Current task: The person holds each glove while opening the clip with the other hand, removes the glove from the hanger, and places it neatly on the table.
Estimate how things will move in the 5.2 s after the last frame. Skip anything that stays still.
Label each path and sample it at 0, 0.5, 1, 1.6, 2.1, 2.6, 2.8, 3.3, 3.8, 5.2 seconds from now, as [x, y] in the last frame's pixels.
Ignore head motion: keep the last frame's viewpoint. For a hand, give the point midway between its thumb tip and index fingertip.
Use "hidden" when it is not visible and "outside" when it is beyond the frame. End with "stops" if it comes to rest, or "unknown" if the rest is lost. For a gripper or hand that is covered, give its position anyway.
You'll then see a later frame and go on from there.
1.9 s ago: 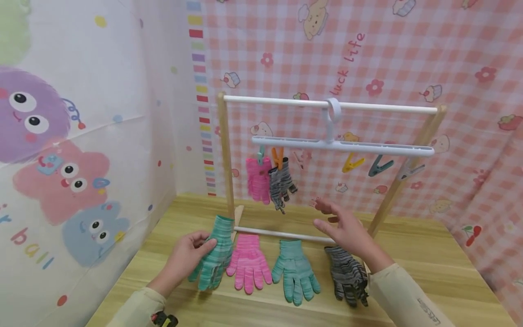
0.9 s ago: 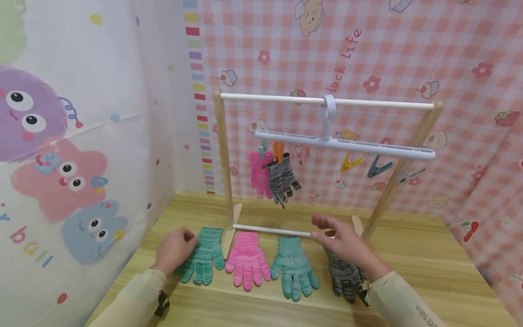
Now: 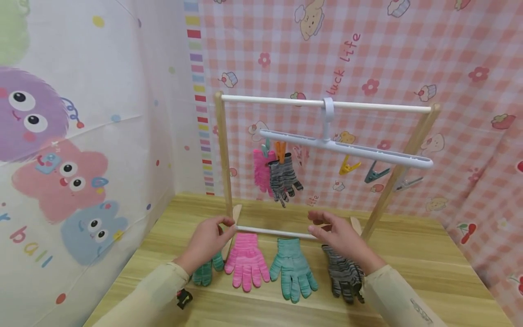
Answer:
gray striped glove: [284, 178] [284, 178] [284, 178] [278, 183] [280, 192] [279, 196] [279, 197] [279, 202] [277, 216] [202, 248]
left hand: [236, 224] [256, 202] [268, 185] [271, 183] [277, 192] [279, 192] [280, 193] [280, 196] [275, 215] [201, 233]
right hand: [305, 217] [307, 183] [310, 154] [300, 146] [281, 150] [274, 164] [273, 163] [270, 163] [267, 161] [327, 227]

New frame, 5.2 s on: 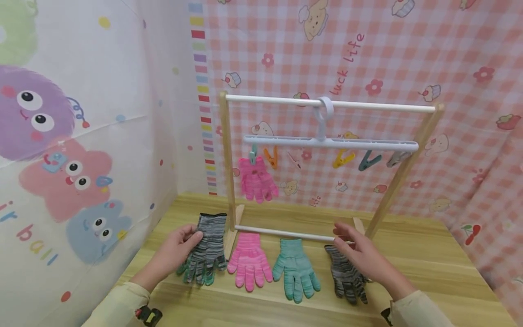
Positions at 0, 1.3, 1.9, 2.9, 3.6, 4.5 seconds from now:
gray striped glove: [208, 247] [177, 244] [165, 249] stops
pink knit glove: [257, 180] [257, 180] [257, 180] [257, 180] [257, 180] [274, 167]
left hand: [204, 232] [175, 221] [178, 226] [210, 219] [256, 164] [271, 140]
right hand: [330, 227] [335, 234] [333, 235] [323, 224] [293, 187] [286, 172]

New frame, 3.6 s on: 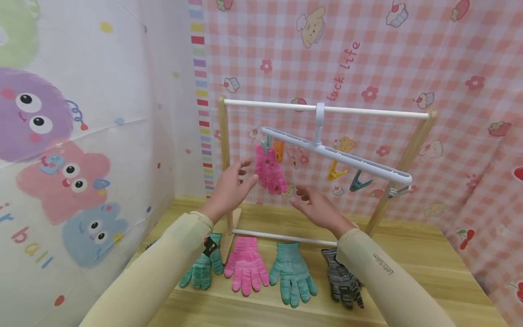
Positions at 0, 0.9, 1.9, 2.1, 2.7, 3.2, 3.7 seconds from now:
pink knit glove: [270, 170] [272, 169] [269, 188] [271, 194] [276, 216] [330, 250] hidden
white hanger with colored clips: [320, 149] [321, 149] [335, 149] [336, 149] [337, 149] [333, 149] [329, 146]
left hand: [254, 168] [269, 144] [271, 159] stops
right hand: [291, 191] [283, 175] [276, 174] [275, 175] [282, 199] [330, 227] unknown

